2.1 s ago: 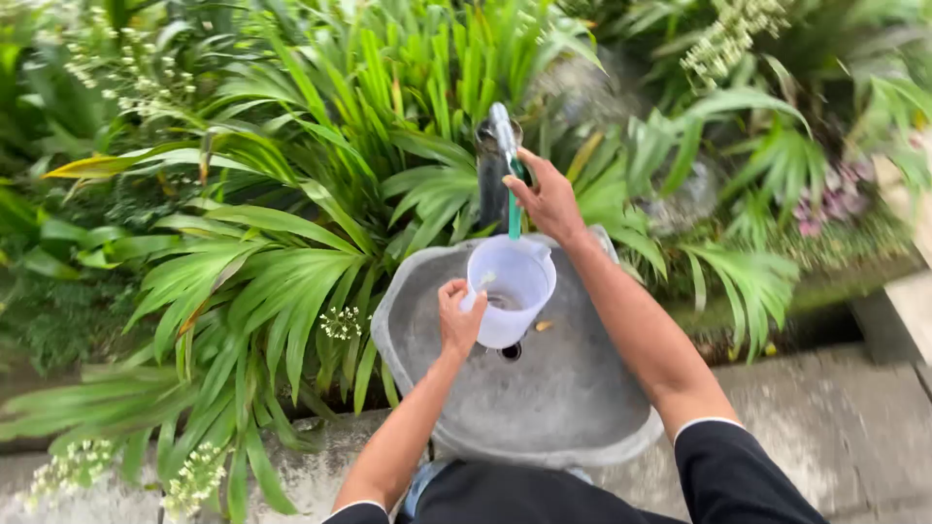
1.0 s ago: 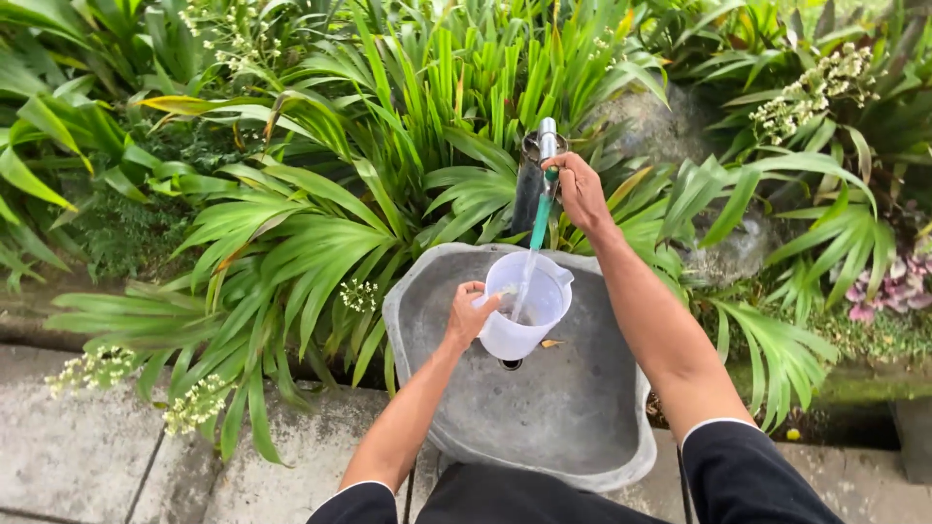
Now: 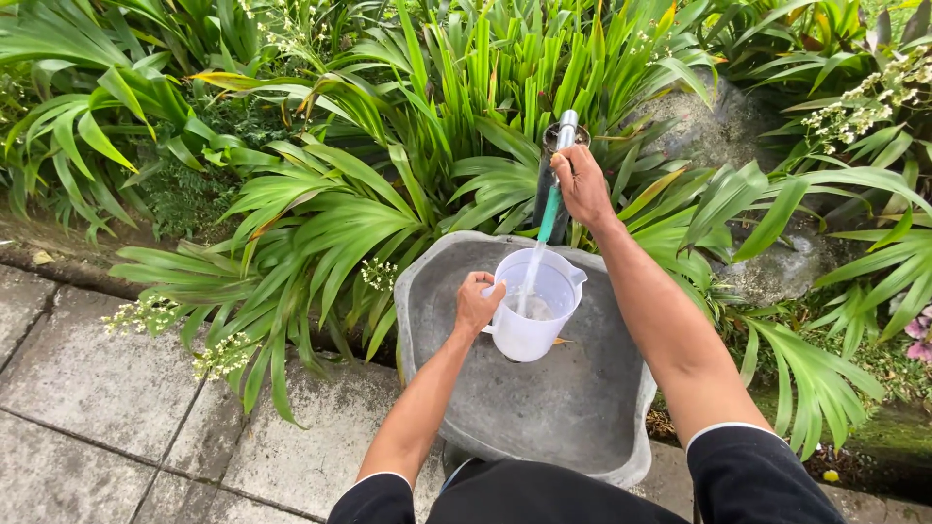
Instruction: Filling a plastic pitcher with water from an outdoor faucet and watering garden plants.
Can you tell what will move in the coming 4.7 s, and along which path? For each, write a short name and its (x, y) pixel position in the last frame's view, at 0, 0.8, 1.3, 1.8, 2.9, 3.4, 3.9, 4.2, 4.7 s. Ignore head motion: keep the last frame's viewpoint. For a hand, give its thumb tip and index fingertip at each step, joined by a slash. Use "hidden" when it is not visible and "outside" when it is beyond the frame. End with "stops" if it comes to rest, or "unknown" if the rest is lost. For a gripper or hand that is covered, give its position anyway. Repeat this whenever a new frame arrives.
green faucet handle: hidden hidden hidden (557, 174) (574, 167) stops
left hand: (503, 286)/(495, 298) (507, 282)/(500, 295) (504, 283)/(503, 289) (503, 283)/(498, 276) (501, 292)/(498, 298) stops
right hand: (556, 158)/(558, 160) (556, 157)/(557, 161) (556, 157)/(556, 161) (557, 156)/(556, 160) (581, 273)/(566, 269) (580, 272)/(559, 266) stops

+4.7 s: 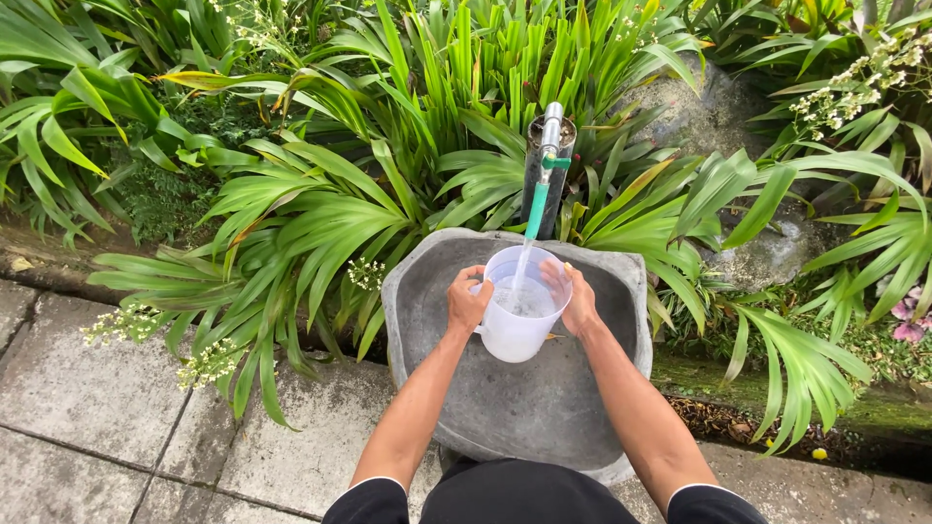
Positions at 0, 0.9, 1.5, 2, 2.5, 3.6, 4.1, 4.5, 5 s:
left hand: (488, 283)/(487, 290) (485, 286)/(482, 290) (483, 289)/(482, 292) (485, 288)/(481, 294) (483, 290)/(481, 297) (485, 291)/(482, 297) (484, 291)/(480, 298) (487, 296)/(483, 303) (488, 310)/(485, 320)
right hand: (567, 265)/(546, 259) (562, 185)/(572, 154) (557, 182)/(568, 153) (552, 186)/(566, 155) (552, 190)/(567, 157) (553, 191)/(573, 155) (556, 187)/(572, 159) (552, 198)/(555, 174) (568, 291)/(546, 281)

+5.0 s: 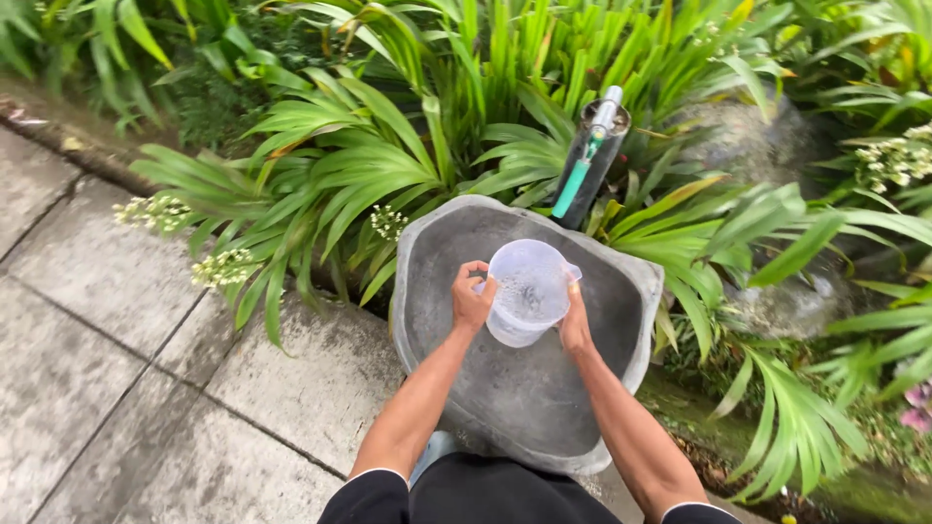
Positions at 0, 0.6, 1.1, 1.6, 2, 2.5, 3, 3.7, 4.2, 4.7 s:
translucent plastic pitcher: (527, 291) (405, 298) (95, 336) outside outside outside outside outside outside outside
left hand: (492, 280)/(487, 290) (352, 297)/(361, 310) (28, 365)/(57, 364) outside outside outside outside outside outside outside
right hand: (575, 281)/(556, 269) (437, 332)/(439, 241) (139, 337)/(134, 263) outside outside outside outside outside outside outside

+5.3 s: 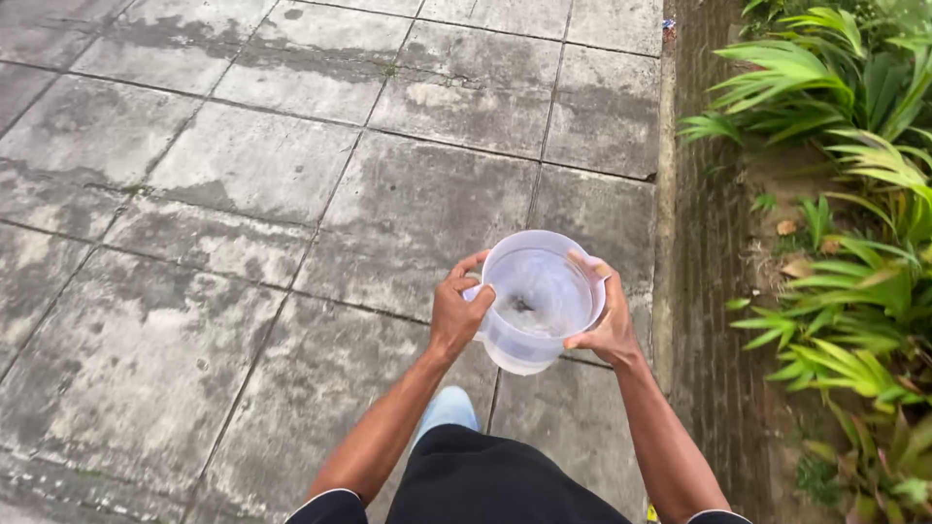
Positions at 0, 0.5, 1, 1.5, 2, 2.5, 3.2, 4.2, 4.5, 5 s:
translucent plastic pitcher: (537, 300) (534, 63) outside outside outside outside outside outside outside outside
left hand: (489, 292)/(490, 299) (498, 59)/(503, 69) outside outside outside outside outside outside outside outside
right hand: (564, 346)/(586, 259) (548, 86)/(571, 43) outside outside outside outside outside outside outside outside

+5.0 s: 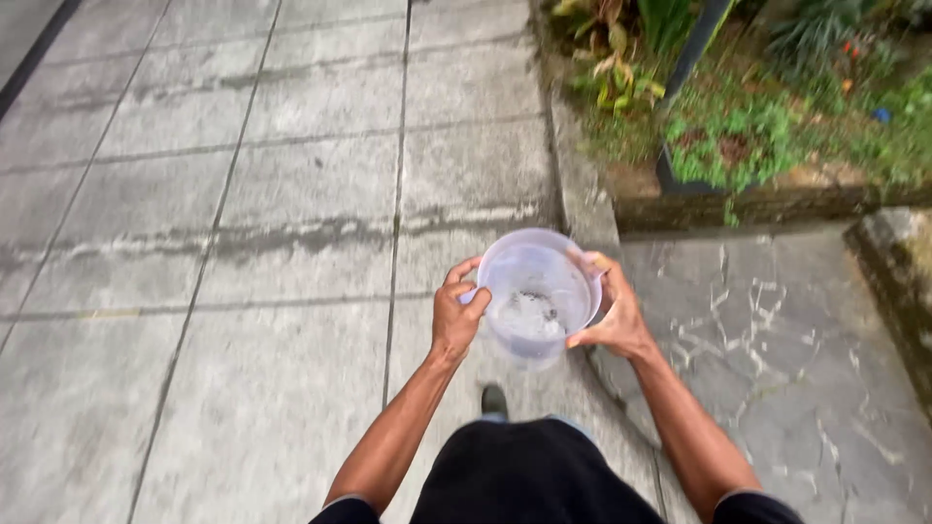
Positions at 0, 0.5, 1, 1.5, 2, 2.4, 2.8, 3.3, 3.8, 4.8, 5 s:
translucent plastic pitcher: (536, 295) (505, 64) outside outside outside outside outside outside outside outside outside
left hand: (486, 291)/(490, 304) (470, 69)/(475, 77) outside outside outside outside outside outside outside outside outside
right hand: (569, 345)/(585, 256) (523, 84)/(541, 33) outside outside outside outside outside outside outside outside outside

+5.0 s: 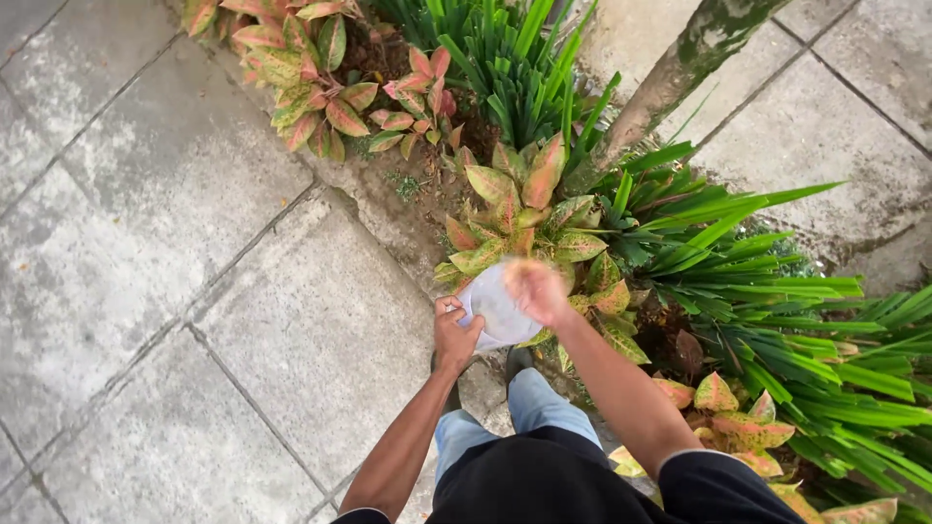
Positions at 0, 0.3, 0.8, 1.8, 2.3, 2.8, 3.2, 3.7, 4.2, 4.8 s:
translucent plastic pitcher: (499, 306) (484, 307) (468, 300) (473, 305) (504, 326) (518, 341) (521, 344) (522, 356) (523, 345) (485, 324)
left hand: (478, 319)/(467, 325) (471, 313)/(459, 313) (454, 303)/(442, 299) (463, 306)/(451, 302) (496, 325)/(482, 320) (506, 337)/(492, 331) (507, 338)/(493, 333) (507, 354)/(495, 349) (510, 347)/(496, 343) (471, 325)/(458, 322)
right hand: (521, 267)/(511, 268) (486, 282)/(486, 283) (540, 284)/(526, 273) (480, 285)/(471, 289) (520, 300)/(512, 300) (588, 340)/(579, 328) (517, 317)/(506, 322) (536, 324)/(526, 322) (594, 325)/(587, 319) (551, 278)/(536, 274)

